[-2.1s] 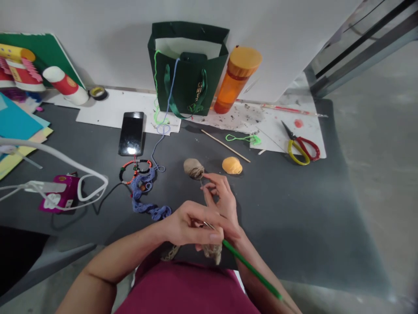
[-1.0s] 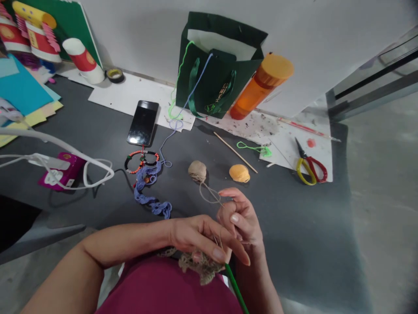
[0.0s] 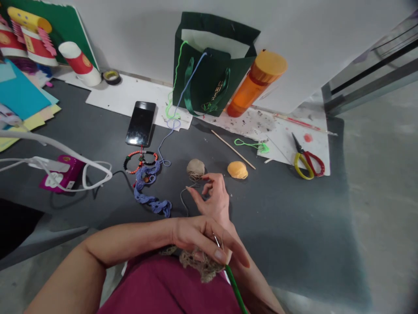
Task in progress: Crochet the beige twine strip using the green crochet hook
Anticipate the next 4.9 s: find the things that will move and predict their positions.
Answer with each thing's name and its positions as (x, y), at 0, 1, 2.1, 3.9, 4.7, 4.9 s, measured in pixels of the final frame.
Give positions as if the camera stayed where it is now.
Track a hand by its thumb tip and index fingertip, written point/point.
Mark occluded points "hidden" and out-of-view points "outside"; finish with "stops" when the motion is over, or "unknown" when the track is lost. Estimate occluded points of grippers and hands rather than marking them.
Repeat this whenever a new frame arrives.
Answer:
green crochet hook: (233, 283) (235, 281) (234, 290) (238, 237) (232, 192) (240, 191)
crocheted beige twine strip: (199, 263) (198, 260) (199, 265) (195, 237) (192, 216) (189, 217)
ball of beige twine: (196, 168) (210, 159) (214, 155) stops
left hand: (226, 264)/(240, 275) (228, 261)/(243, 272) (228, 272)/(243, 278) (220, 215)/(227, 208) (221, 188)/(205, 153) (223, 195)/(207, 155)
right hand: (190, 186)/(200, 180) (193, 205)/(196, 209) (355, 312)/(314, 296) unknown

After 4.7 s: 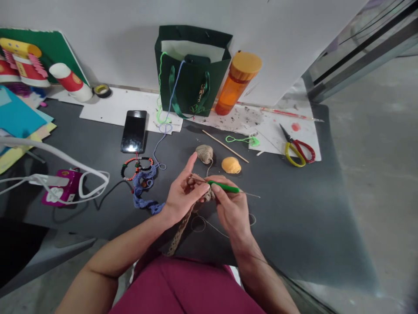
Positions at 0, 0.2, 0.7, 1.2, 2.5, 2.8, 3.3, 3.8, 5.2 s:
green crochet hook: (224, 187) (232, 186) (226, 204) (242, 181) (249, 185) (239, 191) (240, 194) (251, 186) (238, 182)
crocheted beige twine strip: (188, 215) (186, 216) (181, 229) (191, 208) (194, 206) (190, 212) (189, 215) (191, 209) (194, 208)
left hand: (212, 185)/(197, 153) (215, 190)/(198, 154) (215, 193)/(198, 158) (210, 190)/(212, 165) (208, 188)/(211, 168) (212, 191)/(210, 165) (212, 189)/(207, 163) (210, 187)/(208, 166) (214, 192)/(214, 172)
right hand: (211, 184)/(208, 181) (218, 180)/(214, 181) (213, 190)/(208, 188) (230, 180)/(225, 182) (234, 185)/(229, 185) (221, 188)/(220, 187) (221, 189)/(220, 186) (237, 185)/(234, 184) (228, 182)/(222, 184)

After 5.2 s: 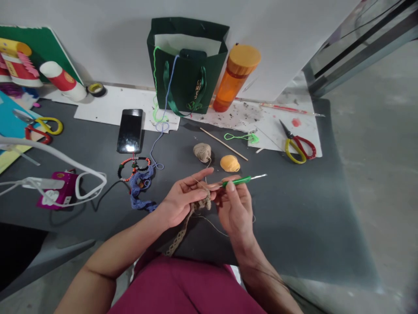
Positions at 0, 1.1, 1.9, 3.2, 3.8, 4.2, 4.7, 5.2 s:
green crochet hook: (236, 181) (247, 199) (236, 189) (237, 191) (247, 186) (235, 184) (233, 191) (246, 182)
left hand: (211, 192)/(212, 171) (208, 186)/(202, 160) (212, 191)/(209, 166) (211, 190)/(207, 166) (208, 187)/(206, 165) (212, 193)/(206, 164) (211, 193)/(206, 164) (207, 188)/(210, 168)
right hand: (226, 182)/(220, 183) (224, 193)/(220, 190) (223, 185)/(220, 184) (218, 189)/(215, 186) (233, 184)/(229, 184) (222, 184)/(218, 184) (218, 187)/(218, 185) (235, 183)/(229, 184)

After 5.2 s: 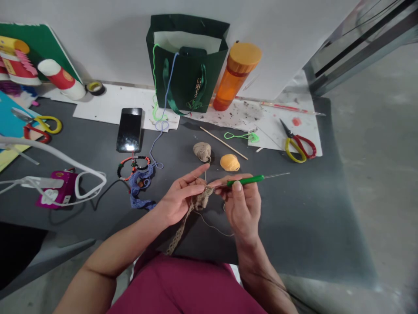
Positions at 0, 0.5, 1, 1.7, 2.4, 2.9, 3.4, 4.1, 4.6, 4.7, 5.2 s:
green crochet hook: (246, 181) (227, 207) (240, 181) (240, 192) (246, 181) (227, 208) (249, 187) (232, 180) (231, 181) (232, 182) (241, 178)
crocheted beige twine strip: (191, 205) (191, 208) (189, 209) (187, 215) (190, 207) (189, 213) (192, 208) (190, 212) (212, 199) (212, 199) (205, 198)
left hand: (207, 187)/(209, 167) (209, 186)/(207, 166) (211, 191)/(210, 167) (209, 187)/(205, 163) (209, 187)/(207, 166) (210, 186)/(207, 166) (208, 186)/(208, 168) (214, 193)/(209, 168) stops
right hand: (234, 182)/(229, 183) (212, 193)/(208, 189) (228, 181)/(223, 181) (222, 188)/(219, 185) (233, 181)/(229, 183) (211, 192)/(208, 190) (233, 184)/(230, 185) (222, 180)/(218, 180) (219, 180)/(215, 179) (219, 180)/(216, 180) (231, 178)/(225, 181)

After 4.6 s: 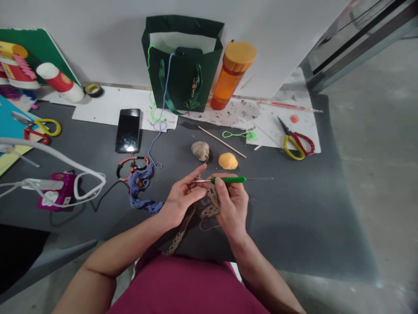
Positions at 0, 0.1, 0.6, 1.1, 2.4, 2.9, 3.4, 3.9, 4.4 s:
green crochet hook: (229, 180) (229, 181) (238, 176) (238, 176) stops
left hand: (210, 191)/(206, 167) (210, 191)/(206, 166) (210, 192)/(212, 172) (210, 191)/(213, 174) (211, 194)/(206, 164) (212, 197)/(206, 164) (211, 193)/(211, 170) (211, 190)/(212, 169) (210, 191)/(208, 166)
right hand: (216, 178)/(213, 178) (216, 179)/(214, 178) (228, 176)/(223, 180) (226, 177)/(222, 181) (228, 176)/(224, 177) (221, 179)/(217, 180) (223, 178)/(219, 180) stops

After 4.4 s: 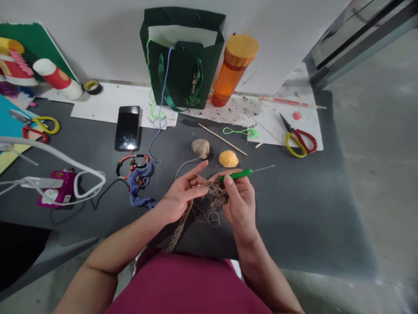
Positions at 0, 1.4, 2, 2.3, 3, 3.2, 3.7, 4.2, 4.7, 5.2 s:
green crochet hook: (236, 175) (222, 206) (248, 182) (230, 183) (240, 181) (246, 179) (227, 180) (228, 176) (230, 175) (238, 172)
crocheted beige twine strip: (209, 191) (188, 202) (192, 201) (193, 201) (192, 200) (193, 200) (192, 201) (204, 192) (210, 188) (202, 193)
left hand: (211, 189)/(209, 163) (207, 184)/(201, 159) (205, 182)/(207, 163) (209, 188)/(208, 163) (207, 186)/(206, 162) (206, 187)/(210, 164) (210, 189)/(208, 162) (210, 186)/(206, 163) (209, 185)/(208, 164) (209, 186)/(211, 168)
right hand: (225, 176)/(221, 177) (210, 191)/(203, 186) (231, 181)/(228, 179) (217, 181)/(215, 179) (224, 180)/(220, 179) (231, 178)/(226, 179) (217, 179)/(213, 179) (219, 176)/(213, 177) (219, 173)/(215, 176) (227, 174)/(221, 178)

